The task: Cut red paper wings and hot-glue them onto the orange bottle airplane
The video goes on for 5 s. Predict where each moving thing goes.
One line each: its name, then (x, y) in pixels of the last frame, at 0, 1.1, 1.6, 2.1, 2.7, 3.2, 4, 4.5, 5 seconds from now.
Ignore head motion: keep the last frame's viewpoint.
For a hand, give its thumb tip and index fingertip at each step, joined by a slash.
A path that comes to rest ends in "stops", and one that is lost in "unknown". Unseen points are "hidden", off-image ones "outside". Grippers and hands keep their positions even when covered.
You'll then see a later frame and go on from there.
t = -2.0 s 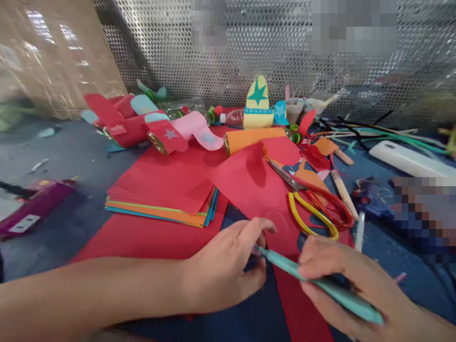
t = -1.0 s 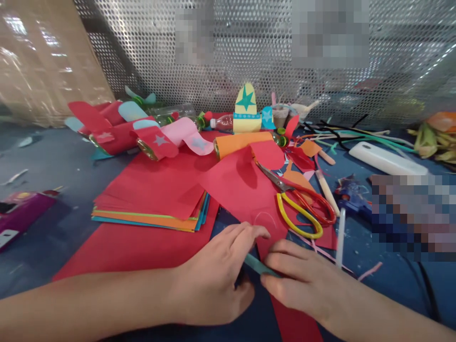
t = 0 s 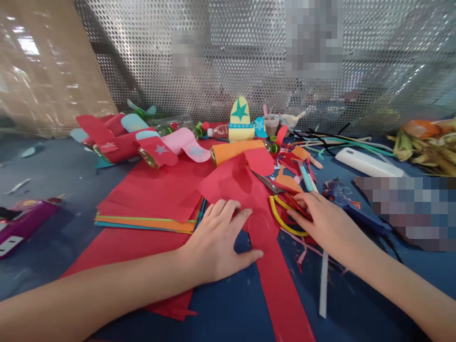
scissors with yellow and red handles: (282, 199) hidden hidden (309, 224) (313, 227) stops
red paper strip with traced outline: (276, 277) (268, 240) (272, 224) (268, 227) (268, 224) (266, 228) (268, 230) (268, 231) (271, 232)
left hand: (259, 251)/(251, 212) (260, 203)/(259, 194) (275, 170)/(274, 175) (273, 176)/(270, 185) (278, 181)/(271, 189) (273, 178)/(264, 188) (273, 178)/(264, 190) (272, 179)/(268, 187) (276, 180)/(269, 188)

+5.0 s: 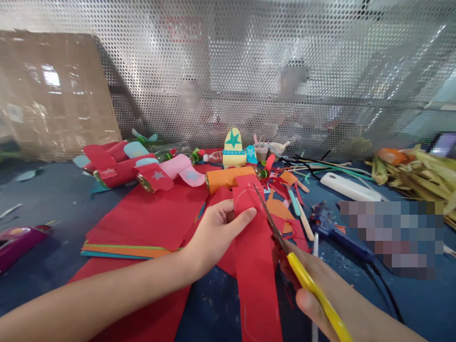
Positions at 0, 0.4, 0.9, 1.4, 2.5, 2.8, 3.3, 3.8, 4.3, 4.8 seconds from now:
right hand: (299, 302)/(277, 280) (299, 298)/(279, 278) (299, 296)/(278, 278) (296, 299)/(272, 276) (296, 297)/(281, 282) (301, 299)/(278, 280) (293, 288)/(279, 283) (293, 294)/(284, 288) (296, 290)/(272, 279) (306, 289)/(265, 273)

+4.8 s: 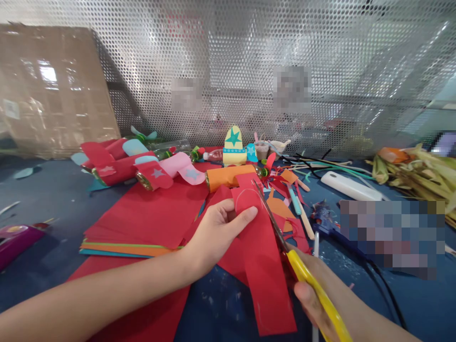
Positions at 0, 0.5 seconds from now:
red paper strip with traced outline: (264, 256) (250, 245)
left hand: (259, 207)/(254, 217) (256, 203)/(261, 205)
right hand: (309, 290)/(266, 272) (299, 290)/(279, 284)

